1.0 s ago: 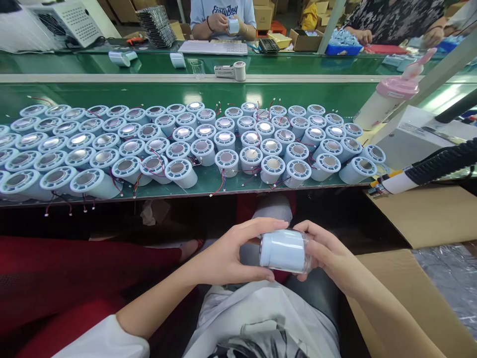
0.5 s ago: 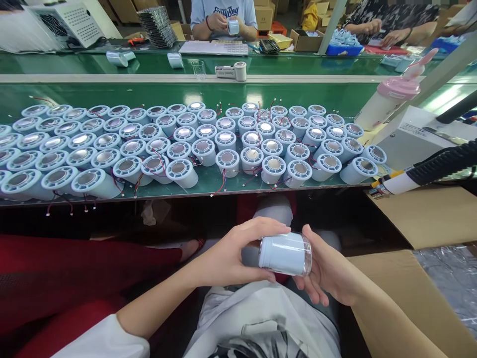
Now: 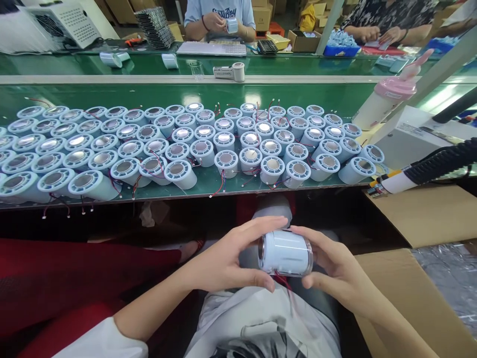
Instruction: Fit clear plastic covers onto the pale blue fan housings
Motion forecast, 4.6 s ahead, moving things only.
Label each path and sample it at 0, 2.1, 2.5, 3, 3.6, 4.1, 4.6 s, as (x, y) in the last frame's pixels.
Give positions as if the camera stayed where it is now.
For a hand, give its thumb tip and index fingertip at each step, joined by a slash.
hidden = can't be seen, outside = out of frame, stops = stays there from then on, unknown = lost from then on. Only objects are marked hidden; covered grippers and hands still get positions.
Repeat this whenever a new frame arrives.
pale blue fan housing: (285, 253) (229, 89) stops
pale blue fan housing: (227, 163) (221, 203) (265, 232) (280, 235) (279, 243) (282, 248) (282, 248)
clear plastic cover: hidden hidden (292, 233) (286, 237) (285, 245) (289, 249) (290, 251)
left hand: (281, 293)/(288, 224) (227, 180)/(231, 192) (279, 235)/(280, 224) (281, 258)/(291, 219) (279, 276)/(286, 218) (280, 282)/(290, 224) (278, 281)/(290, 224)

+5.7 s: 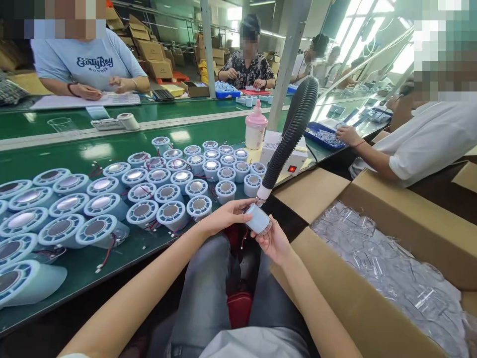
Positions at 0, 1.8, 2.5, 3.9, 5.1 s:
pale blue fan housing: (257, 219) (235, 263) (230, 293) (234, 304) (229, 300)
clear plastic cover: hidden hidden (255, 271) (232, 307) (228, 304)
left hand: (257, 217)/(262, 202) (241, 241)/(244, 248) (236, 287)/(242, 282) outside/(233, 276) (217, 336)/(226, 274)
right hand: (266, 215)/(253, 219) (348, 235)/(354, 235) (257, 283)/(247, 280) (242, 300)/(240, 284) (238, 336)/(235, 270)

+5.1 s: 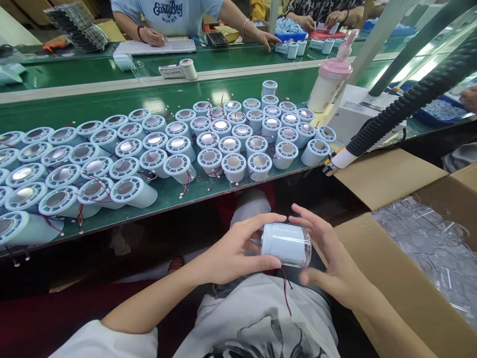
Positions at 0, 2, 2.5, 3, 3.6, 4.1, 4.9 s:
pale blue fan housing: (284, 244) (203, 94) stops
pale blue fan housing: (180, 168) (167, 175) (212, 230) (265, 231) (273, 232) (276, 240) (276, 242)
clear plastic cover: hidden hidden (291, 247) (285, 238) (281, 234) (283, 241) (285, 243)
left hand: (283, 266)/(286, 221) (160, 191)/(188, 173) (223, 197)/(230, 217) (278, 254)/(275, 220) (277, 249)/(278, 211) (273, 274)/(282, 215) (269, 274)/(283, 218)

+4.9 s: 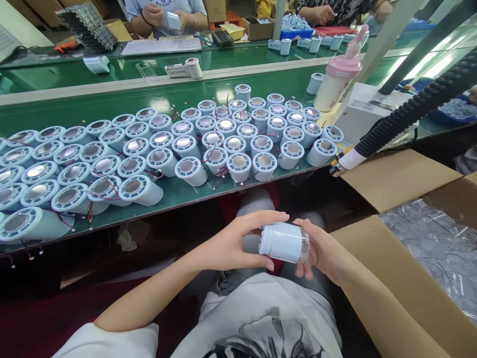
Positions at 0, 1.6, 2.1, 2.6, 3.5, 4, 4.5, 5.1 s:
pale blue fan housing: (282, 243) hidden (241, 84) stops
pale blue fan housing: (191, 170) (191, 170) (191, 170) (198, 200) (268, 233) (269, 239) (291, 206) (314, 177)
clear plastic cover: hidden hidden hidden (314, 230) (275, 235) (275, 241) (296, 210) (319, 181)
right hand: (299, 216)/(290, 239) outside unknown

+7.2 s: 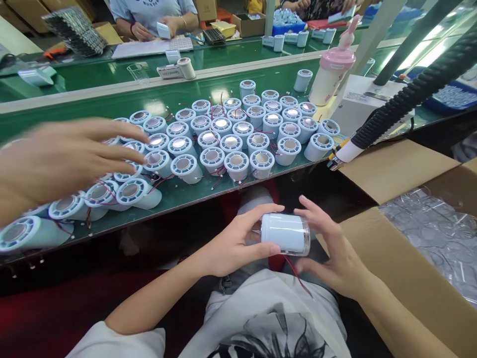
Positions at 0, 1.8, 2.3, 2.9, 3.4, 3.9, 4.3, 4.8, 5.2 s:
pale blue fan housing: (283, 234) (212, 86) stops
pale blue fan housing: (186, 168) (159, 169) (162, 185) (220, 218) (255, 233) (266, 231) (264, 233) (267, 238) (266, 240)
clear plastic cover: hidden hidden hidden (285, 233) (285, 231) (274, 233) (274, 234) (276, 239) (276, 241)
left hand: (284, 250)/(286, 212) (192, 173)/(166, 171) (184, 190)/(179, 171) (226, 190)/(242, 213) (268, 236)/(269, 224) (270, 257)/(276, 215) (269, 257)/(270, 210) (268, 268)/(273, 212) (266, 270)/(273, 215)

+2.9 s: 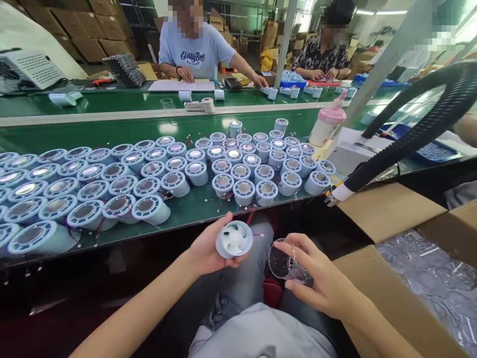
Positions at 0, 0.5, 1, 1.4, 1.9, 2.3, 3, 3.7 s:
pale blue fan housing: (234, 240) (261, 259) (271, 258) (269, 259) (271, 265) (271, 266) (273, 272) (273, 273)
clear plastic cover: (288, 263) (287, 261) (277, 261) (277, 262) (279, 267) (279, 270) (281, 275) (282, 276)
left hand: (236, 214)/(248, 238) (271, 264)/(272, 252) (272, 287)/(280, 243) (272, 285)/(274, 238) (271, 296)/(277, 240) (268, 299)/(278, 243) (267, 307)/(281, 250) (269, 306)/(284, 251)
right hand: (286, 279)/(273, 247) (276, 271)/(279, 273) (286, 250)/(293, 265) (285, 284)/(280, 256) (288, 278)/(284, 253) (287, 284)/(284, 254) (292, 263)/(286, 260) (288, 249)/(287, 301)

